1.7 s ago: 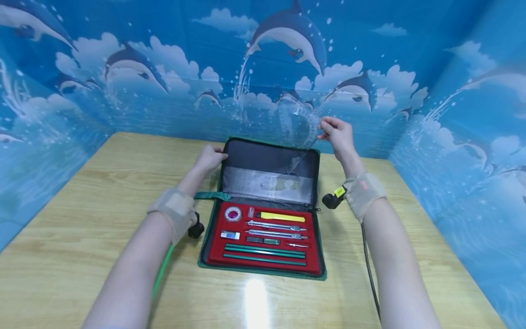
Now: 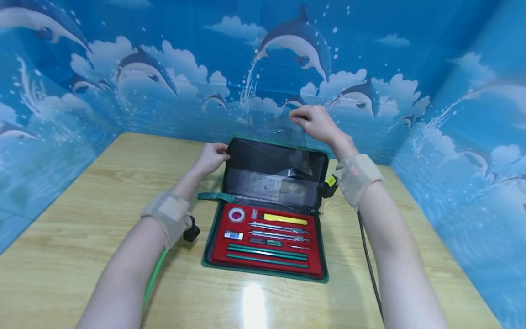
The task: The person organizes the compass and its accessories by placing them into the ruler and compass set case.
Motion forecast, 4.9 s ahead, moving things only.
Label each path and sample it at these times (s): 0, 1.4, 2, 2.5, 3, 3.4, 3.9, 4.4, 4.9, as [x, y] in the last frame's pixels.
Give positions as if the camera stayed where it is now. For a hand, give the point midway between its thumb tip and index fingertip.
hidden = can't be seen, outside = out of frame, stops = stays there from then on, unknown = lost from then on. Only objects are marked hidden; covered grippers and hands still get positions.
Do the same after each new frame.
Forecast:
clear plastic protractor: [276, 130] [286, 135] [288, 149] [278, 159] [275, 169] [275, 174] [275, 179] stops
right hand: [289, 117] [313, 125] [310, 133] [301, 140] [282, 149] [275, 155] [275, 155] [297, 150] [304, 162]

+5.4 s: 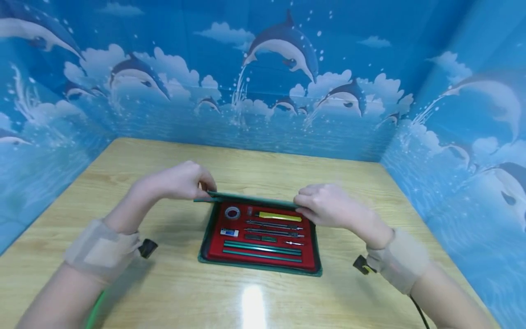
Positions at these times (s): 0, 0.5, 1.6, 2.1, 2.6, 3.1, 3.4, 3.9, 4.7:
green zippered drafting set case: [260, 228] [264, 215] [262, 203] stops
left hand: [213, 198] [219, 222] [253, 220] [259, 220] stops
right hand: [297, 211] [284, 242] [311, 184] [309, 189] [309, 188] [315, 191] [315, 195] [310, 194] [311, 198]

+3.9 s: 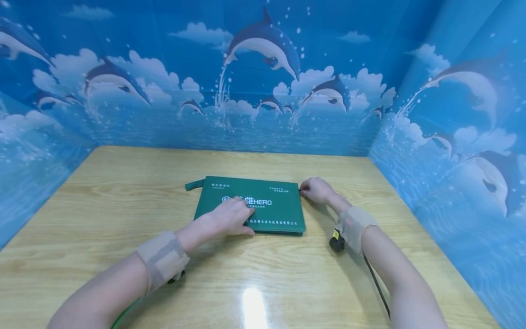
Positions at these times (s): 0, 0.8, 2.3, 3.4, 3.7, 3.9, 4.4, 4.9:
right hand: [300, 192] [301, 197] [304, 211] [306, 223] [307, 229] [307, 232] [304, 238] [299, 243]

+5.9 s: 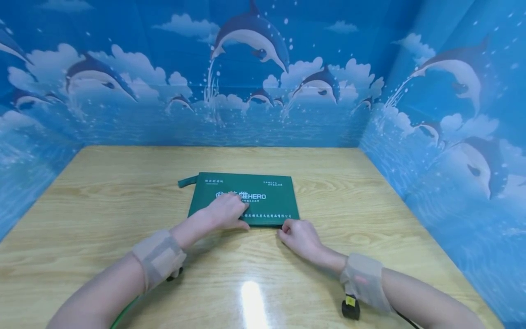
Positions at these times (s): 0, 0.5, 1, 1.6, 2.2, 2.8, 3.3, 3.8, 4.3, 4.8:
left hand: [248, 219] [247, 220] [247, 220] [246, 221] [248, 220] [243, 231] [249, 234] [248, 233] [252, 228] [253, 227]
right hand: [280, 234] [273, 233] [264, 233] [264, 232] [270, 229] [284, 212] [284, 199] [279, 182] [275, 178] [275, 180]

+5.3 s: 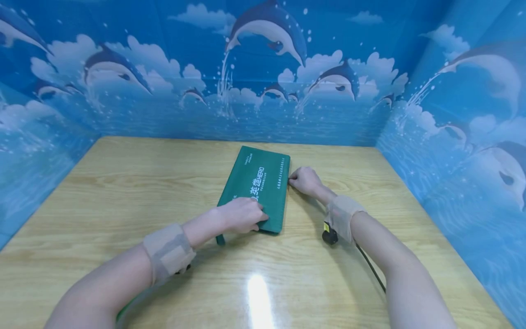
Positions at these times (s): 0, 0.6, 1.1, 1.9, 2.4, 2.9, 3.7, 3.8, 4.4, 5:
right hand: [288, 181] [287, 180] [286, 178] [286, 179] [287, 181] [287, 185] [287, 194] [286, 195] [286, 202] [287, 215]

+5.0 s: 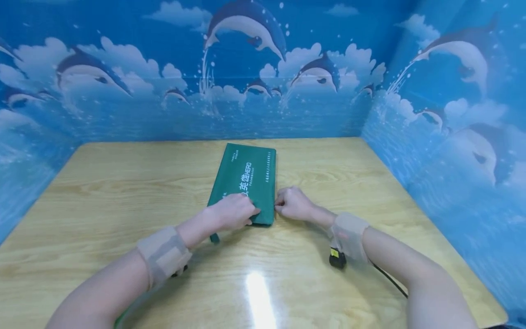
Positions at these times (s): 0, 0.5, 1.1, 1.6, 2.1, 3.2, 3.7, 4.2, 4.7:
green zippered drafting set case: [244, 183] [245, 183] [245, 183] [245, 183] [245, 182] [228, 181] [227, 180] stops
right hand: [278, 209] [277, 215] [275, 217] [275, 222] [274, 227] [280, 187] [279, 186] [280, 189] [278, 194]

